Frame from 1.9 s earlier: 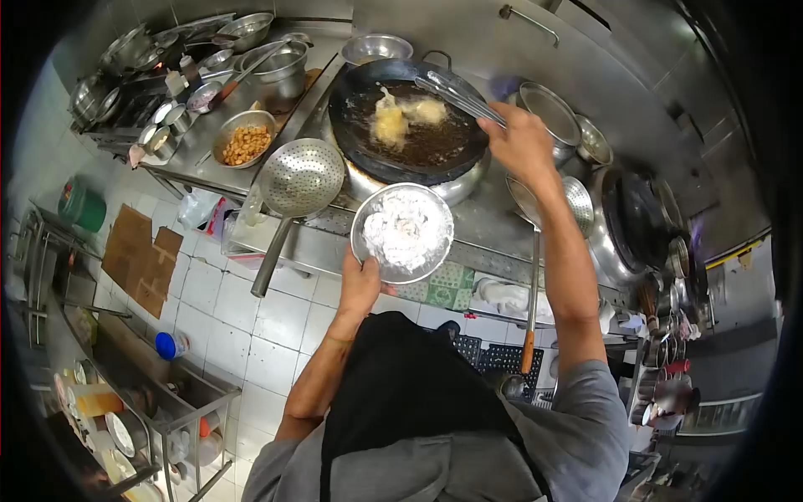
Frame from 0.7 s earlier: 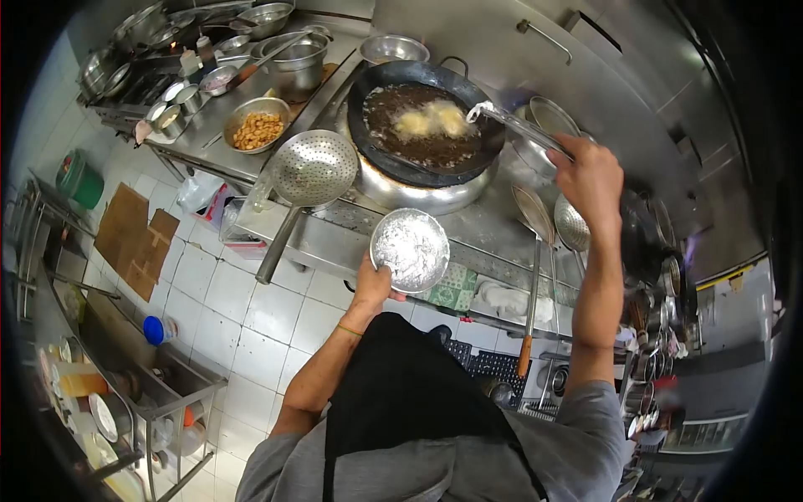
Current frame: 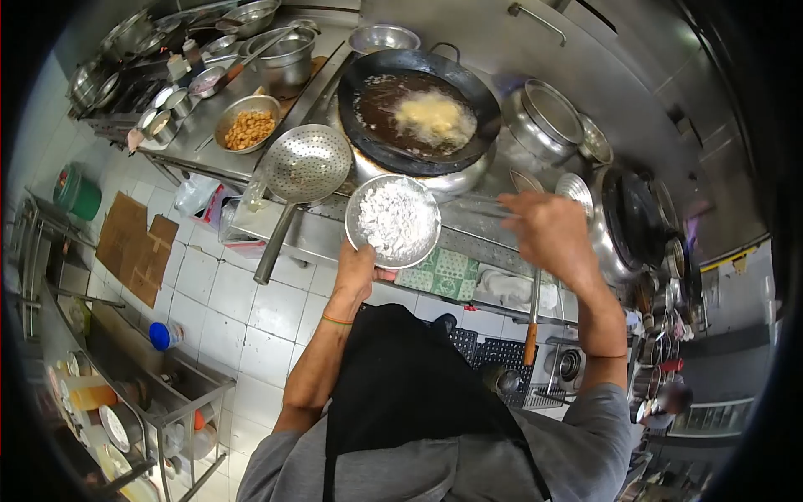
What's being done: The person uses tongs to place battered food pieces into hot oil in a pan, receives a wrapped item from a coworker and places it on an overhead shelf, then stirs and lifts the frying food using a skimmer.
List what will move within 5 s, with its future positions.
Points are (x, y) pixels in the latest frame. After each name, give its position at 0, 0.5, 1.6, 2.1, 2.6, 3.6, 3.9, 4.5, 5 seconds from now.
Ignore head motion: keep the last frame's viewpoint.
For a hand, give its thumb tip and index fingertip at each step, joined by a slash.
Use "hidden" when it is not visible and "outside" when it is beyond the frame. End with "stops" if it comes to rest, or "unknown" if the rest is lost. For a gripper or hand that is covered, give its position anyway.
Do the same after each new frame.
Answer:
small steel bowl of flour: (393, 221) (402, 220) (375, 235) (432, 211) (473, 223) (432, 239) (425, 237) (452, 215) (429, 225)
metal tongs: (481, 207) (484, 188) (442, 57) (555, 93) (571, 215) (499, 99) (455, 82) (511, 221) (549, 146)
flour-coated food piece: hidden (425, 177) (381, 74) (455, 88) hidden hidden hidden hidden hidden
flour-coated food piece: hidden hidden hidden hidden hidden hidden hidden (472, 216) (484, 142)
left hand: (374, 248)/(379, 230) (381, 243)/(382, 226) (354, 262)/(351, 238) (406, 240)/(396, 209) (459, 247)/(448, 226) (414, 263)/(409, 240) (408, 267)/(406, 245) (432, 242)/(424, 220) (413, 252)/(406, 227)
right hand: (515, 222)/(512, 196) (535, 215)/(530, 195) (468, 66)/(473, 57) (575, 119)/(577, 102) (599, 228)/(597, 214) (531, 119)/(530, 105) (475, 104)/(478, 92) (544, 236)/(544, 223) (587, 175)/(587, 156)

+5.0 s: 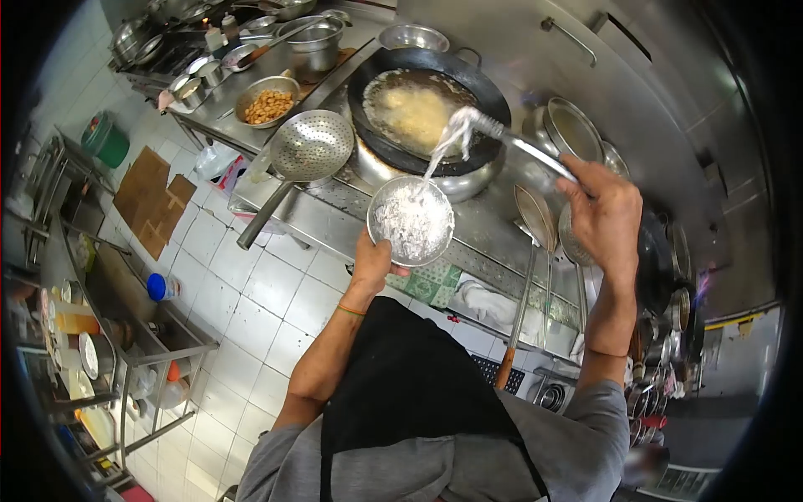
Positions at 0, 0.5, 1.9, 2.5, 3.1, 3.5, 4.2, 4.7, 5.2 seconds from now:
small steel bowl of flour: (410, 221) (397, 227) (397, 208) (395, 212) (397, 209) (384, 205) (402, 217) (382, 203) (385, 185)
metal tongs: (526, 147) (498, 82) (477, 179) (456, 190) (448, 193) (450, 200) (410, 207) (453, 140) (505, 9)
flour-coated food piece: (453, 136) (462, 82) hidden hidden hidden hidden hidden hidden hidden
long flour-coated food piece: hidden hidden hidden hidden hidden hidden (380, 220) (382, 158) (393, 52)
left hand: (388, 244)/(388, 219) (375, 252)/(375, 231) (373, 235)/(358, 208) (376, 241)/(363, 213) (376, 239)/(364, 210) (365, 236)/(358, 214) (376, 245)/(368, 209) (362, 232)/(357, 207) (364, 213)/(361, 188)
right hand: (567, 184)/(569, 163) (515, 95)/(521, 88) (540, 209)/(534, 184) (504, 215)/(499, 188) (497, 216)/(493, 187) (495, 220)/(490, 195) (454, 218)/(448, 198) (513, 168)/(512, 139) (561, 46)/(562, 24)

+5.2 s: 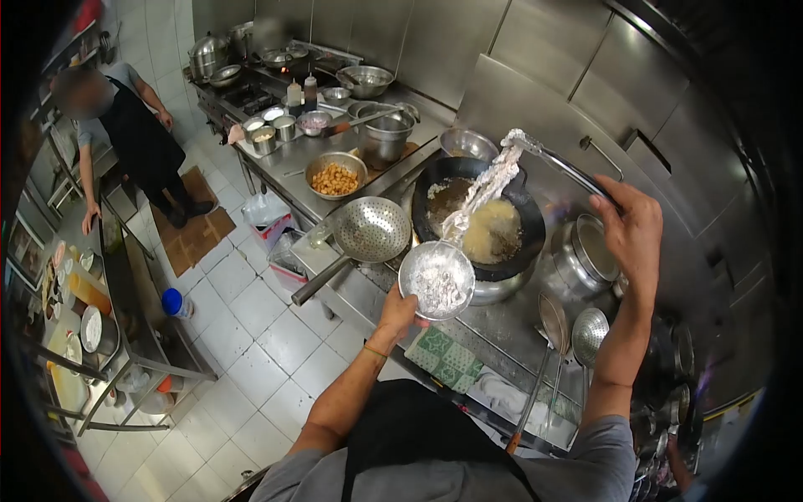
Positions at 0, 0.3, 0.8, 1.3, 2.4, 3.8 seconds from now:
small steel bowl of flour: (437, 280) (431, 289) (404, 306) (398, 300) (433, 289) (424, 285)
metal tongs: (567, 167) (555, 124) (479, 170) (537, 139) (471, 292) (479, 273)
long flour-coated food piece: (487, 186) (495, 150) (457, 192) hidden hidden hidden
left hand: (416, 300)/(415, 279) (411, 308)/(414, 286) (382, 326)/(380, 302) (378, 315)/(371, 294) (406, 311)/(400, 284) (405, 313)/(400, 283)
right hand: (598, 199)/(602, 180) (577, 144)/(582, 133) (509, 170)/(517, 166) (555, 157)/(566, 143) (501, 310)/(504, 299) (510, 285)/(511, 266)

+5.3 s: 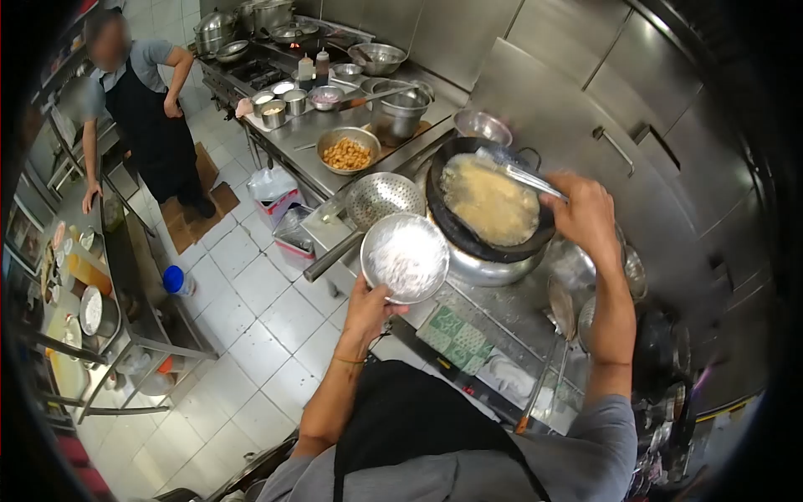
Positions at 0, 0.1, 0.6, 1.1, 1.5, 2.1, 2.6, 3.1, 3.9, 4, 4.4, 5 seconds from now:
small steel bowl of flour: (405, 257) (411, 253) (426, 259) (431, 272) (420, 274) (459, 261) (441, 279) (435, 271) (456, 273) (455, 274) (457, 274) (462, 274)
metal tongs: (527, 177) (503, 226) (488, 257) (580, 162) (506, 173) (473, 269) (568, 218) (540, 249) (483, 274) (484, 272) (479, 270) (482, 287)
flour-coated food piece: hidden hidden (437, 253) (514, 154) (473, 180) hidden hidden hidden hidden hidden hidden hidden
left hand: (387, 288)/(382, 264) (397, 284)/(388, 257) (407, 291)/(395, 254) (413, 297)/(409, 270) (402, 302)/(397, 279) (439, 295)/(434, 259) (426, 306)/(420, 282) (416, 304)/(411, 276) (439, 305)/(436, 281) (439, 306)/(435, 282) (442, 306)/(437, 284) (446, 307)/(439, 279)
right hand: (548, 197)/(552, 182) (531, 245)/(531, 227) (527, 281)/(527, 265) (608, 192)/(610, 178) (522, 187)/(525, 182) (501, 295)/(506, 278) (584, 242)/(588, 230) (562, 267)/(565, 251) (508, 301)/(508, 285) (509, 298)/(510, 279) (502, 301)/(506, 283) (503, 317)/(508, 297)

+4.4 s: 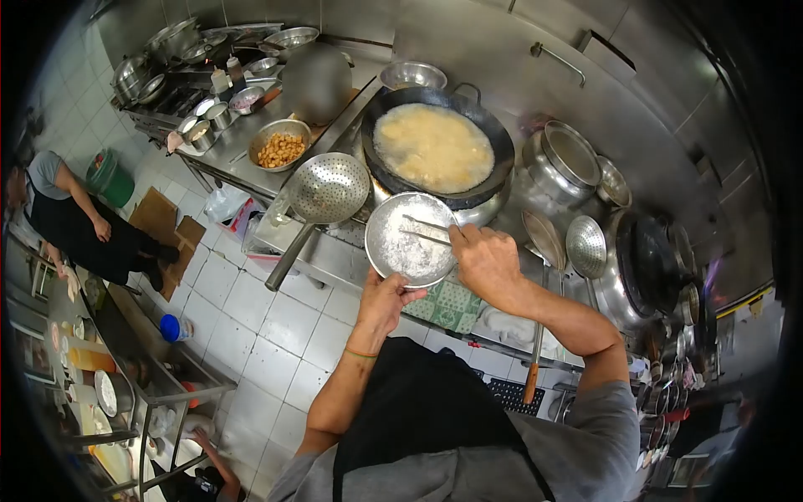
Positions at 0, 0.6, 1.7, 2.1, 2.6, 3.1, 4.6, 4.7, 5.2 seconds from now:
small steel bowl of flour: (412, 240) (417, 238) (336, 243) (381, 228) (403, 230) (371, 236) (416, 247) (427, 250) (426, 249)
metal tongs: (430, 231) (438, 248) (419, 121) (399, 225) (422, 231) (419, 179) (449, 252) (462, 244) (451, 231)
left hand: (405, 278)/(395, 256) (409, 278)/(396, 250) (333, 282)/(322, 262) (373, 270)/(355, 240) (394, 274)/(371, 241) (368, 275)/(346, 247) (418, 280)/(378, 259) (426, 283)/(386, 261) (424, 282)/(387, 260)
right hand: (466, 257)/(464, 236) (472, 274)/(471, 252) (441, 139)/(449, 127) (432, 241)/(431, 223) (460, 253)/(457, 232) (454, 198)/(452, 185) (486, 261)/(474, 239) (497, 258)/(486, 236) (499, 253)/(487, 234)

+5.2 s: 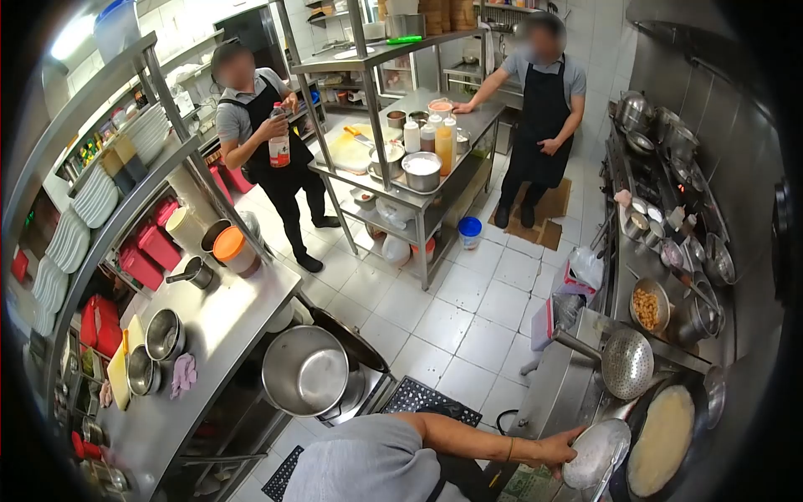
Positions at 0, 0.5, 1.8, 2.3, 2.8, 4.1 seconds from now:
small steel bowl of flour: (596, 454) (591, 443) (590, 427) (590, 438) (589, 457) (520, 440)
metal tongs: (610, 469) (599, 462) (643, 436) (641, 458) (638, 481) hidden
left hand: (571, 458)/(584, 427) (568, 446)/(583, 417) (566, 430)/(582, 401) (565, 439)/(578, 412) (567, 460)/(582, 434) (490, 448)/(499, 431)
right hand: outside/(604, 498) (586, 493)/(590, 486) (626, 465)/(630, 466) (621, 487)/(622, 486) outside unknown

